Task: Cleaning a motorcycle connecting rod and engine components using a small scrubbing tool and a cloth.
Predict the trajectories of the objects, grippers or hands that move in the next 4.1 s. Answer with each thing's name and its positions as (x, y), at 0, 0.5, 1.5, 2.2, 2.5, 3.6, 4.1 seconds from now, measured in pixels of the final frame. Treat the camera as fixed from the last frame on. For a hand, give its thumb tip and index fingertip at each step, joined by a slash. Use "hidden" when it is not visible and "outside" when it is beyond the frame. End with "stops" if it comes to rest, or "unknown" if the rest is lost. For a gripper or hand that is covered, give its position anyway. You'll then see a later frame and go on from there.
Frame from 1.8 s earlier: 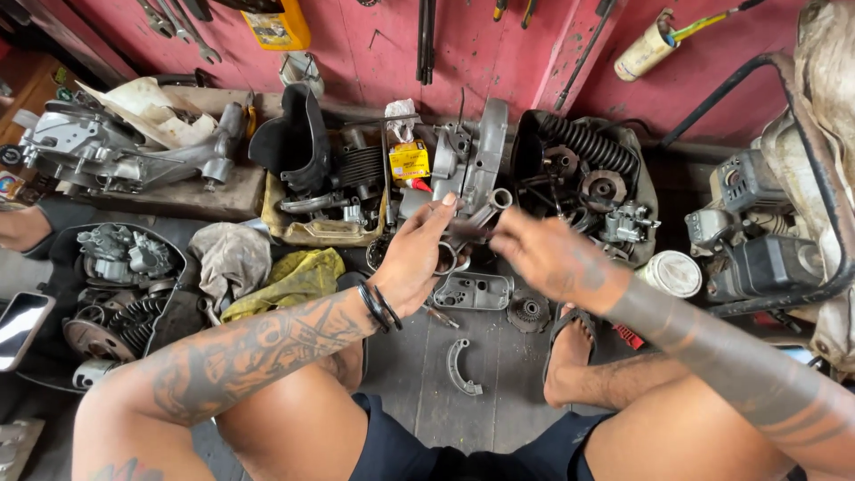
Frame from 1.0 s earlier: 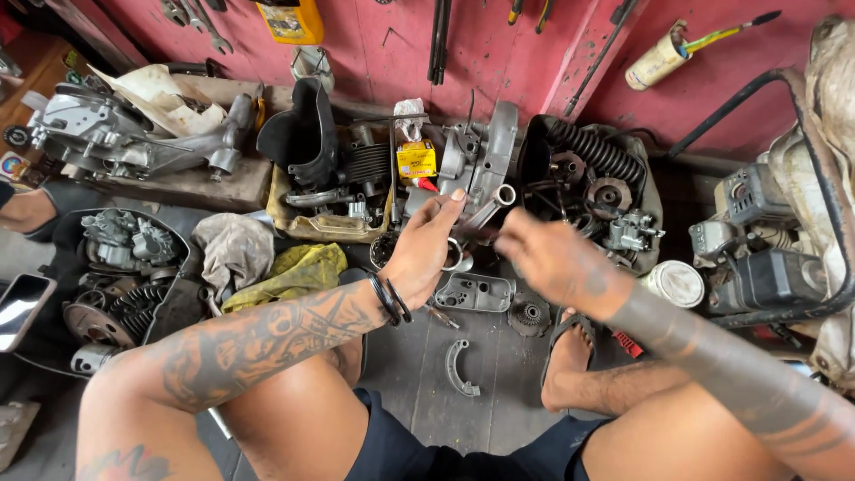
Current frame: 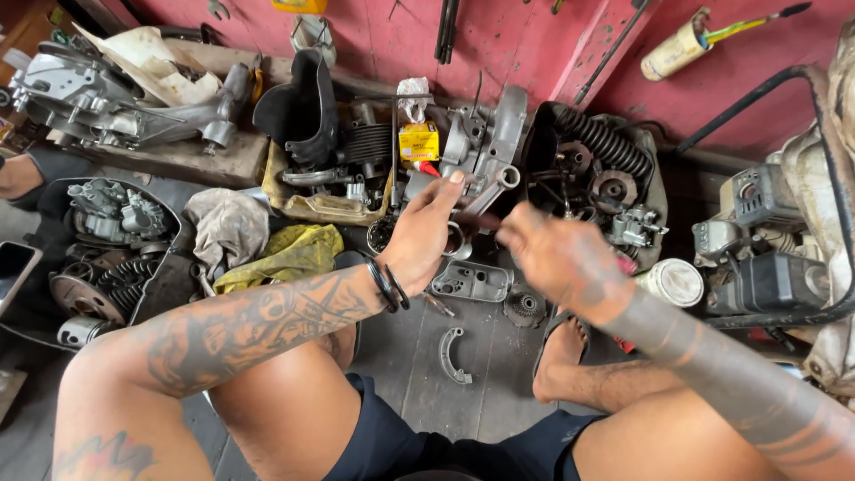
red-handled scrubbing brush: (484, 222) (490, 213) (488, 227) (524, 194) (492, 235) (493, 224) (511, 199)
left hand: (460, 178)/(476, 190) (455, 180)/(475, 185) (467, 183)/(483, 188) (476, 184)/(486, 186) (478, 187)/(486, 190) (476, 210)/(493, 189) (482, 196)/(499, 184)
right hand: (513, 230)/(524, 224) (517, 218)/(526, 213) (519, 230)/(524, 226) (532, 217)/(533, 216) (510, 241)/(516, 237) (515, 236)/(515, 235) (513, 230)/(517, 231)

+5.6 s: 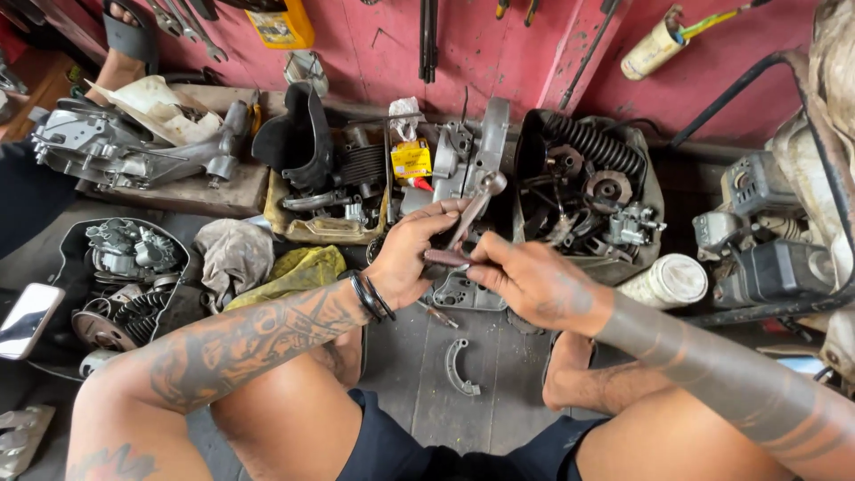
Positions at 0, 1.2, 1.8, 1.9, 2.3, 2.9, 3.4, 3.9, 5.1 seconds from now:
metal connecting rod: (469, 218) (455, 226) (466, 227) (467, 228) (462, 233) (460, 222) (466, 224) (465, 228) (460, 203)
red-handled scrubbing brush: (453, 259) (501, 198) (530, 179) (500, 212) (528, 173) (491, 227) (479, 241) (487, 219) (531, 186)
left hand: (460, 215)/(477, 202) (452, 215)/(466, 208) (461, 219)/(475, 212) (464, 220)/(478, 213) (458, 223)/(472, 217) (460, 238)/(468, 206) (458, 247)/(479, 205) (452, 246)/(479, 209) (446, 235)/(468, 189)
right hand: (481, 257)/(486, 256) (512, 226)/(512, 219) (543, 207)/(552, 196) (534, 217)/(541, 207) (536, 207)/(542, 197) (518, 230)/(522, 220) (505, 242)/(509, 234) (510, 234)/(513, 232) (558, 202)/(555, 200)

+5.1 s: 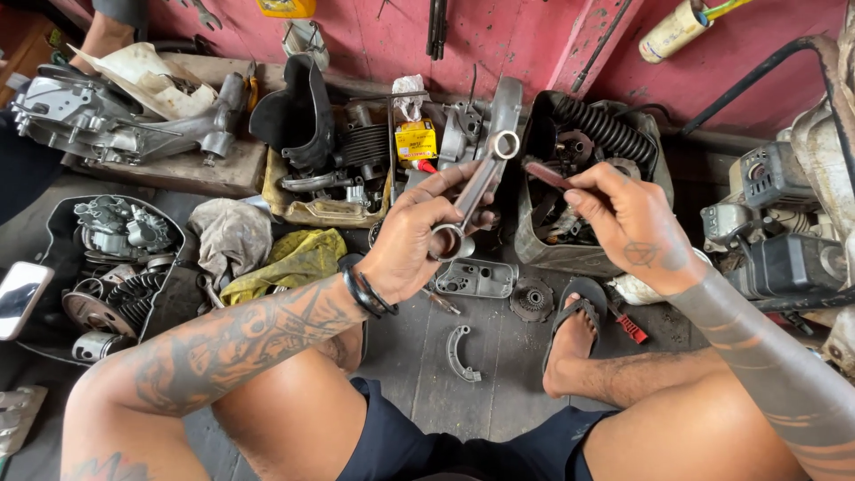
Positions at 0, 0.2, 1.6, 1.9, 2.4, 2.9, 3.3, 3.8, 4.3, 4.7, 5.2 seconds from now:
metal connecting rod: (476, 191) (473, 194) (476, 194) (474, 203) (475, 211) (485, 216) (496, 224) (495, 225) (501, 224) (498, 216) (499, 223)
red-handled scrubbing brush: (549, 175) (539, 183) (506, 188) (506, 189) (515, 186) (517, 188) (548, 173) (569, 154) (535, 191) (512, 232) (506, 247)
left hand: (461, 225)/(484, 177) (459, 227)/(481, 178) (432, 185)/(486, 170) (434, 194)/(487, 181) (450, 239)/(485, 191) (471, 247)/(491, 188) (490, 239)/(503, 199) (487, 218)/(502, 206) (491, 234)/(520, 197) (485, 224)/(508, 192) (489, 212)/(502, 202)
right hand: (577, 193)/(574, 191) (571, 198)/(565, 197) (519, 212)/(515, 215) (524, 213)/(521, 219) (536, 206)/(528, 211) (540, 200)/(539, 199) (569, 191)/(565, 179) (580, 177)/(577, 170) (551, 211)/(548, 195) (545, 228)/(536, 214) (533, 252)/(520, 243)

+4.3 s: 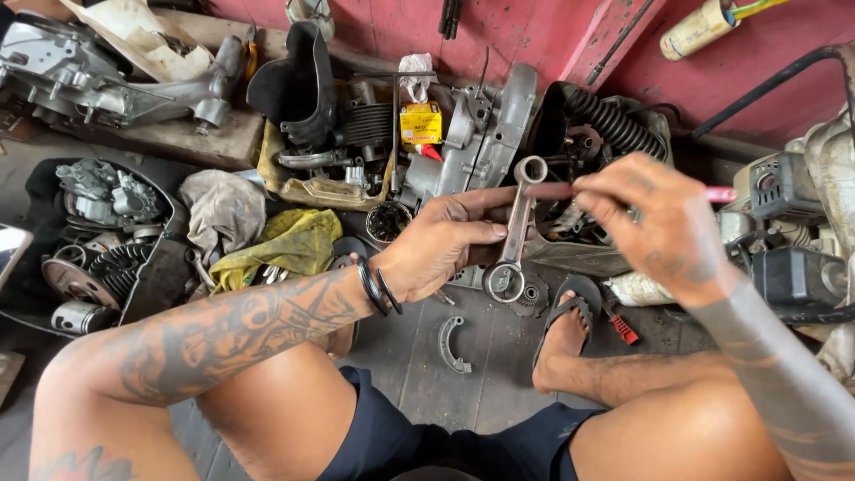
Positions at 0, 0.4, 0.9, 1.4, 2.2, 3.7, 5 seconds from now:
metal connecting rod: (518, 224) (513, 214) (513, 221) (506, 203) (488, 189) (491, 203) (491, 216)
red-handled scrubbing brush: (554, 191) (527, 232) (519, 248) (517, 243) (530, 231) (513, 234) (510, 245)
left hand: (508, 235)/(540, 197) (500, 222)/(524, 189) (504, 209)/(517, 199) (493, 191)/(506, 176) (476, 181)/(477, 157) (482, 197)/(488, 160) (492, 202)/(495, 193)
right hand: (570, 213)/(567, 196) (562, 231)/(553, 215) (548, 255)/(534, 244) (551, 254)/(538, 243) (562, 244)/(549, 227) (544, 227)/(530, 213) (544, 241)/(528, 229)

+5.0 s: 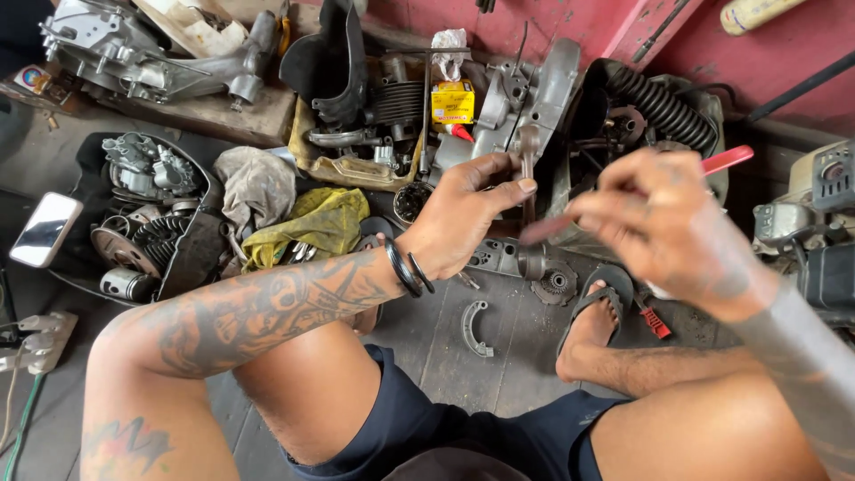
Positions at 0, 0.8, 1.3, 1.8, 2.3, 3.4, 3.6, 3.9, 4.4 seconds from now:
metal connecting rod: (529, 198) (534, 203) (542, 213) (545, 216) (546, 215) (535, 206) (533, 199) (539, 202) (547, 208)
red-handled scrubbing brush: (549, 228) (562, 211) (580, 191) (586, 175) (595, 173) (571, 183) (600, 159) (591, 171) (584, 180)
left hand: (531, 183)/(534, 174) (537, 189)/(535, 173) (544, 195)/(552, 181) (548, 202)/(562, 188) (550, 201)/(566, 180) (534, 196)/(556, 172) (534, 188)/(552, 161) (545, 207)/(560, 166) (546, 227)/(564, 187)
right hand: (586, 226)/(570, 212) (589, 227)/(569, 211) (608, 207)/(594, 188) (618, 183)/(608, 163) (624, 181)/(616, 161) (615, 183)/(603, 163) (637, 168)/(629, 150) (627, 177)/(617, 160) (614, 188)/(606, 170)

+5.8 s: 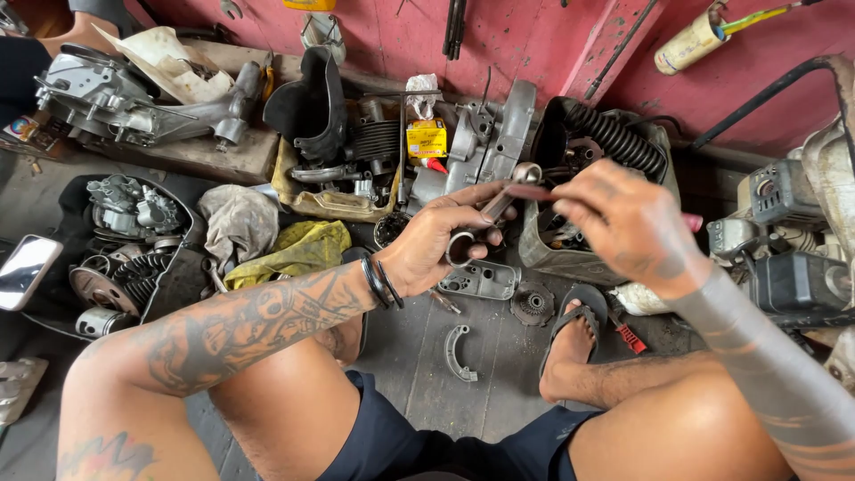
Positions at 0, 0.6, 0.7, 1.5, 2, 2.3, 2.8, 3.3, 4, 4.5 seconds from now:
metal connecting rod: (494, 210) (497, 216) (500, 213) (498, 198) (493, 188) (487, 189) (471, 185) (470, 186) (473, 192) (474, 192)
red-handled scrubbing brush: (534, 194) (523, 213) (515, 219) (560, 187) (506, 196) (507, 185) (477, 206) (477, 205) (517, 178) (541, 174)
left hand: (490, 220)/(514, 186) (489, 229)/(516, 197) (489, 234)/(518, 199) (482, 229)/(516, 172) (479, 233)/(513, 164) (473, 239)/(511, 158) (454, 238)/(480, 163) (455, 232)/(488, 153) (455, 247)/(489, 170) (452, 240)/(482, 163)
right hand: (560, 204)/(555, 198) (550, 221)/(547, 219) (550, 214)/(547, 216) (580, 203)/(580, 209) (536, 197)/(532, 189) (534, 190)/(532, 182) (508, 209)/(502, 204) (504, 210)/(502, 204) (539, 187)/(540, 182) (562, 187)/(565, 187)

